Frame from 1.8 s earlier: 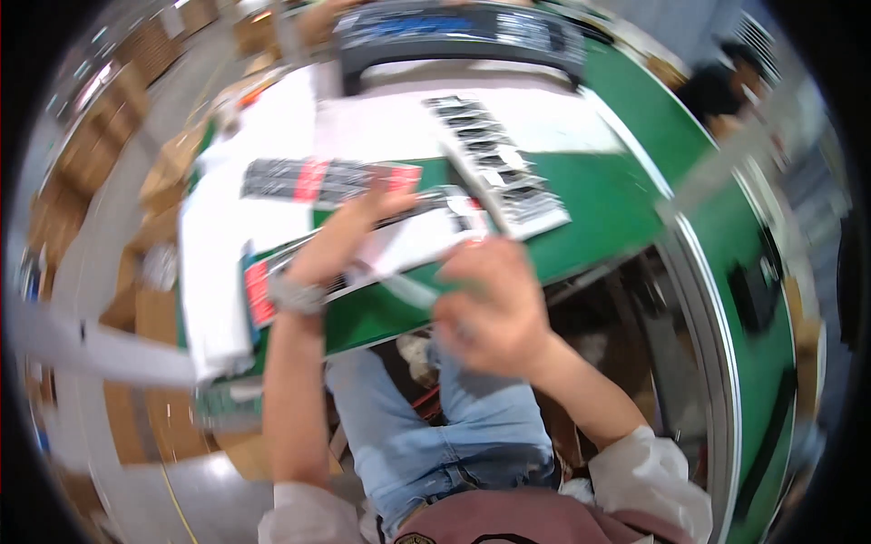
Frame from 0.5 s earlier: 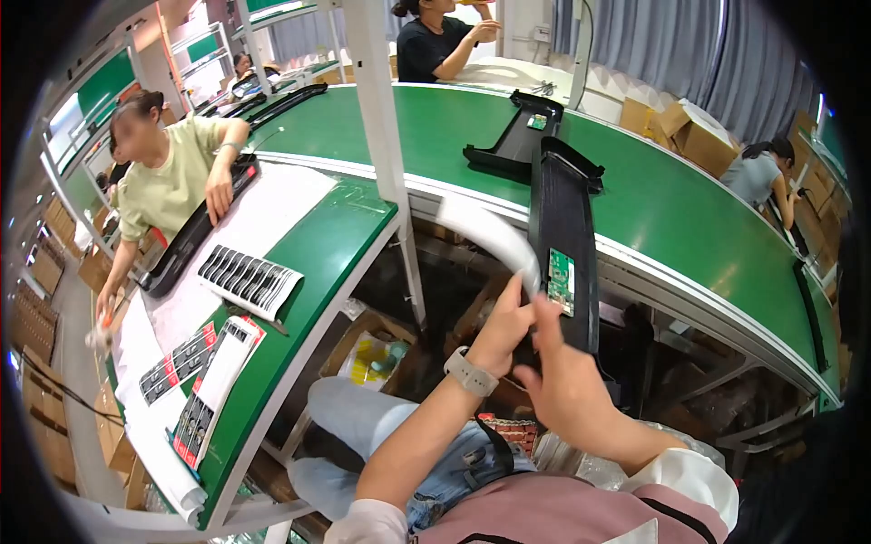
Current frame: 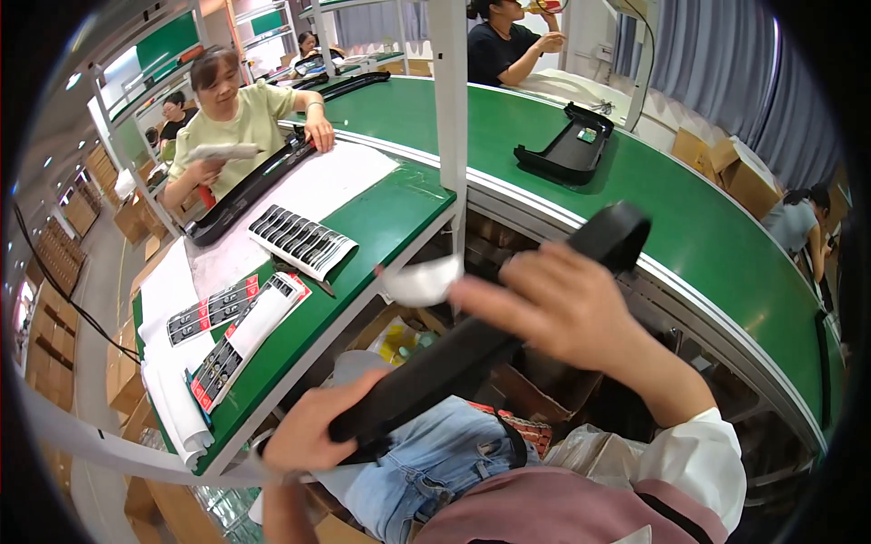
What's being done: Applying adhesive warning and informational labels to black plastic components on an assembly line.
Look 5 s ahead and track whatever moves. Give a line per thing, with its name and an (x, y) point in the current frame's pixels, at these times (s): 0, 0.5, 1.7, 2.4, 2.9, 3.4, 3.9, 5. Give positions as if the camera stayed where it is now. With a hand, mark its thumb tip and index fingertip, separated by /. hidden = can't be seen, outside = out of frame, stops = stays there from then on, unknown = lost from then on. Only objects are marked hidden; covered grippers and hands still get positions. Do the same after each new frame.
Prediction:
black plastic console panel: (470, 351) (334, 426) (308, 460) (311, 465) (317, 456) (360, 418) (341, 424) (651, 194)
red and black warning label: (419, 282) (332, 387) (328, 486) (331, 485) (330, 487) (334, 487) (313, 490) hidden
left hand: (355, 442)/(386, 369) (343, 485)/(314, 465) (316, 503)/(319, 514) (321, 503)/(316, 527) (316, 503)/(306, 522) (317, 504)/(311, 523) (303, 511)/(300, 524) (255, 363)/(253, 357)
right hand: (522, 314)/(463, 288) (402, 398)/(361, 381) (345, 458)/(348, 452) (346, 457)/(349, 453) (346, 460)/(349, 456) (354, 482)/(324, 468) (421, 358)/(390, 353) (661, 168)/(663, 159)

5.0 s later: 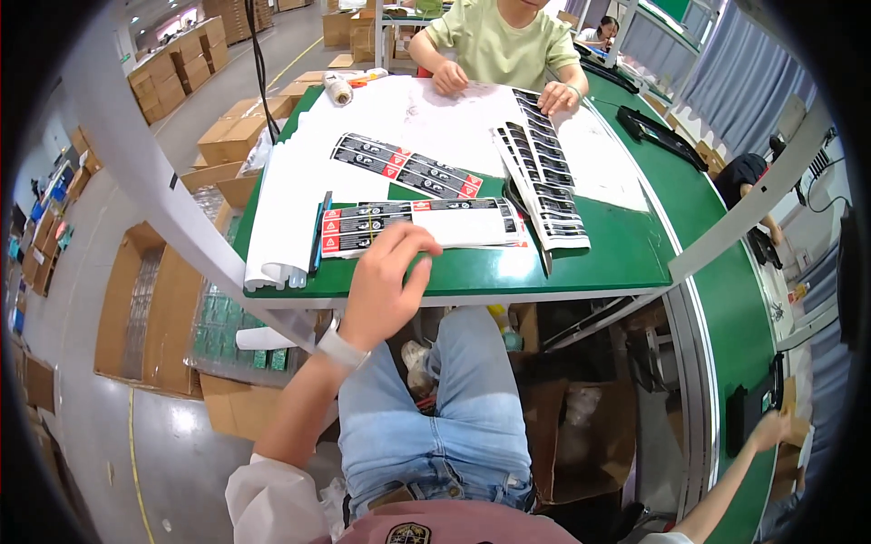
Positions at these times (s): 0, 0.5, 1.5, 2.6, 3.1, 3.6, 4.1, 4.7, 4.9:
black plastic console panel: (753, 411) (683, 225) stops
red and black warning label: hidden hidden hidden hidden (473, 229) (412, 176) (446, 194) (487, 218) (491, 192)
warning label backing sheet: (419, 226) (415, 226) (403, 233) (405, 239) (397, 242) (413, 230) (411, 238) stops
left hand: (425, 261)/(429, 254) (488, 217)/(478, 206) (482, 207)/(476, 204) (444, 170)/(436, 169) (481, 210)/(471, 204) (407, 121)/(402, 125) (547, 238)/(551, 216) (529, 242)/(532, 229) (527, 233)/(530, 223)
right hand: (773, 400)/(779, 395) (500, 221)/(503, 200) (488, 224)/(495, 188) (484, 230)/(490, 211) (485, 230)/(494, 217) (489, 232)/(500, 227) (558, 189)/(558, 201) (539, 211)/(537, 217) (547, 206)/(544, 212)

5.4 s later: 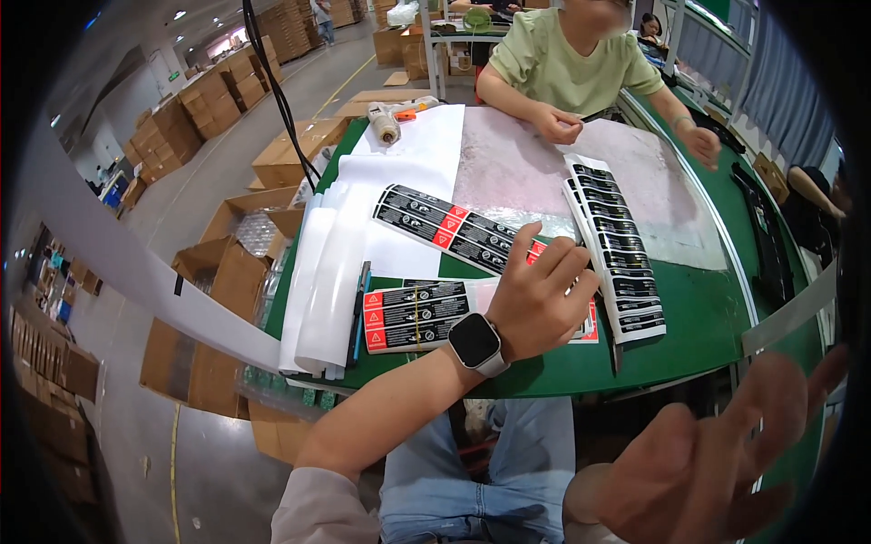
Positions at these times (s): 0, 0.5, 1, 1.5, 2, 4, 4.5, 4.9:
black plastic console panel: hidden hidden hidden hidden hidden (761, 500) outside (402, 538)
red and black warning label: hidden hidden hidden (586, 227) (808, 384) hidden (692, 490) (540, 461)
left hand: (582, 294)/(581, 286) (582, 296)/(580, 290) (585, 296)/(585, 290) (574, 310)/(575, 293) (550, 284)/(552, 277) (712, 507)/(742, 479) (510, 535)/outside (387, 494)/(430, 506)
right hand: (786, 428)/(795, 334) (753, 538)/(786, 450) unknown

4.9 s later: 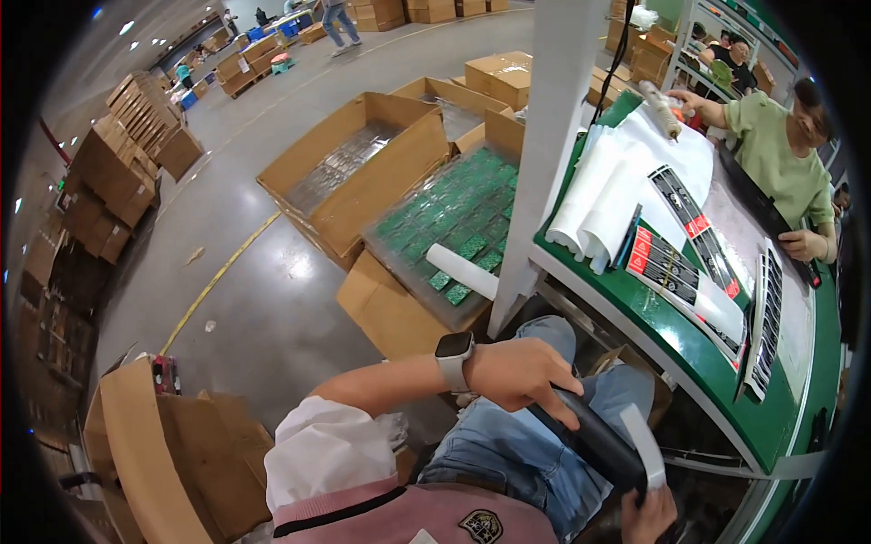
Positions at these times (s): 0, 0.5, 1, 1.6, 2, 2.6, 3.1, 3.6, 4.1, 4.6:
black plastic console panel: (592, 435) (591, 411) (590, 426) (575, 430) (572, 433) (570, 438) (572, 439) (608, 446) (721, 444) hidden
red and black warning label: (644, 443) (622, 437) (547, 430) (536, 430) (531, 433) (524, 433) (524, 434) (525, 417) hidden hidden
left hand: (530, 400)/(576, 427) (516, 385)/(525, 375) (512, 392)/(514, 398) (512, 404)/(494, 400) (504, 411)/(489, 402) (499, 407)/(469, 396) (496, 404)/(465, 396) (486, 379)/(461, 379) (533, 328)/(531, 336) (671, 379)/(694, 335)
right hand: (636, 488)/(655, 483) (609, 491)/(648, 463) (584, 454)/(587, 450) (569, 448)/(576, 454) (566, 449)/(573, 455) (563, 450)/(569, 456) (576, 462)/(594, 457) (641, 487)/(654, 461) outside unknown

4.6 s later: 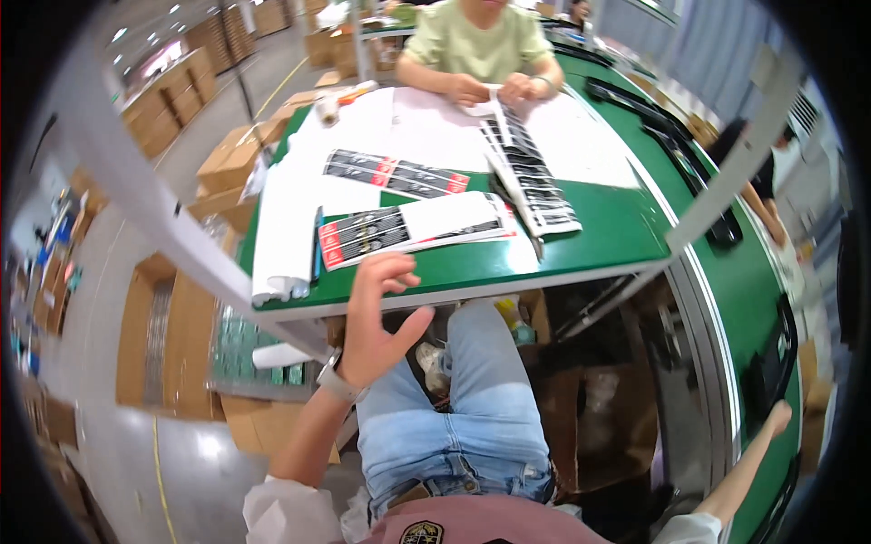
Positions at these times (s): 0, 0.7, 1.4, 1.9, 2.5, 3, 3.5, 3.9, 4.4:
black plastic console panel: hidden hidden (694, 186) (694, 186) (694, 186) (694, 186) (694, 186) (694, 186) (800, 451)
red and black warning label: hidden hidden hidden hidden (420, 248) (418, 249) (513, 296) (821, 403) hidden
warning label backing sheet: (408, 226) (409, 220) (402, 220) (436, 218) (431, 207) (425, 206) (415, 187) (390, 204) (390, 204)
left hand: (424, 312)/(405, 265) (400, 242)/(401, 215) (404, 242)/(399, 222) (410, 250)/(395, 207) (435, 199)/(449, 201) (430, 199)/(439, 195) (413, 190)/(412, 170) (353, 161)/(346, 146) (463, 225)/(467, 221)
right hand: (782, 404)/(782, 405) (434, 235)/(425, 220) (426, 235)/(423, 212) (479, 212)/(476, 202) (472, 212)/(456, 190) (458, 224)/(450, 202) (571, 287)/(574, 287) (779, 437)/(810, 426) unknown

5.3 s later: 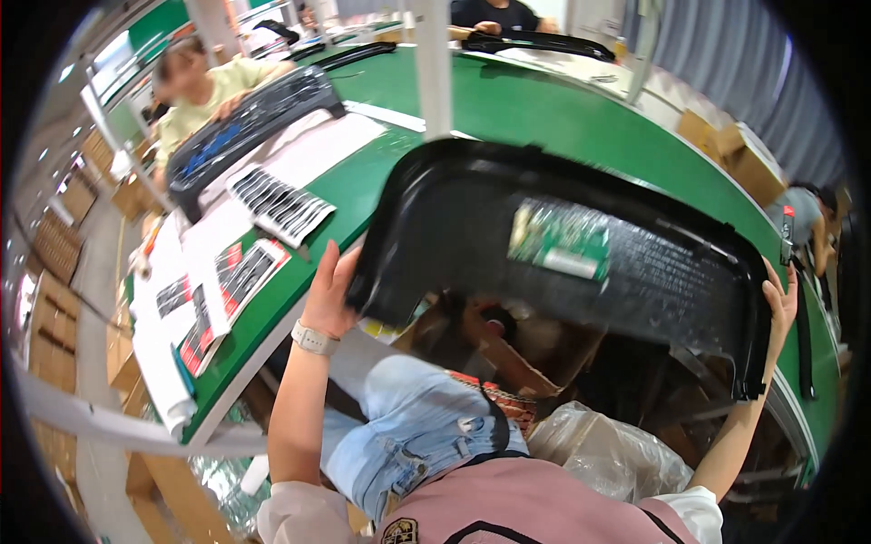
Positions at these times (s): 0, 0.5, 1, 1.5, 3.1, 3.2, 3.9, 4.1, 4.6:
black plastic console panel: (565, 245) (377, 359) (409, 372) (422, 391) (406, 382) (407, 383) (412, 384) stops
red and black warning label: (788, 234) (495, 151) (350, 398) (339, 418) (303, 444) (304, 446) (307, 447) stops
left hand: (327, 238)/(380, 242) (238, 445)/(226, 432) (317, 458)/(280, 435) (345, 453)/(322, 431) (287, 461)/(287, 470) (288, 461)/(287, 470) (297, 466)/(287, 482) stops
right hand: (769, 281)/(782, 256) (482, 252)/(488, 204) (385, 370)/(372, 354) (354, 386)/(350, 381) (317, 417)/(319, 411) (317, 417)/(320, 411) (319, 419)/(321, 413) (318, 420)/(321, 415) (328, 417)/(330, 398)

